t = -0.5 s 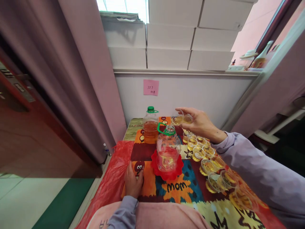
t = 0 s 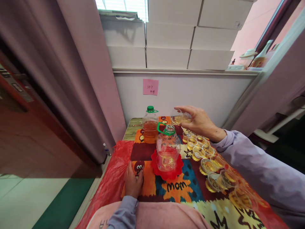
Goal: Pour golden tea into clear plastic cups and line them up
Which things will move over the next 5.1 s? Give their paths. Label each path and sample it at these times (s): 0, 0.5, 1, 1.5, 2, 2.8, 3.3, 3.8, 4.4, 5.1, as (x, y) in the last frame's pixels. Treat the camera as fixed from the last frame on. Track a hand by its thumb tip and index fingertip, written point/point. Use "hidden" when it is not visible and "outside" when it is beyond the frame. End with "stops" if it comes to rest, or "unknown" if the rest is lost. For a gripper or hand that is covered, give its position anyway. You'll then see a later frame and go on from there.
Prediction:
clear plastic cup: (181, 119) (180, 119) (178, 120) (174, 123) (182, 188) stops
clear plastic cup: (241, 200) (241, 200) (241, 200) (241, 200) (241, 200) (249, 196) (255, 190) (199, 125) (182, 121) (184, 119)
right hand: (184, 122)/(173, 110) (183, 122)/(171, 110) (182, 122)/(168, 112) (180, 119)/(167, 113) (178, 193)/(182, 181) (233, 193)/(248, 196) (236, 189)/(247, 185) (191, 130)/(194, 118) (178, 128)/(178, 115) (181, 124)/(177, 110)

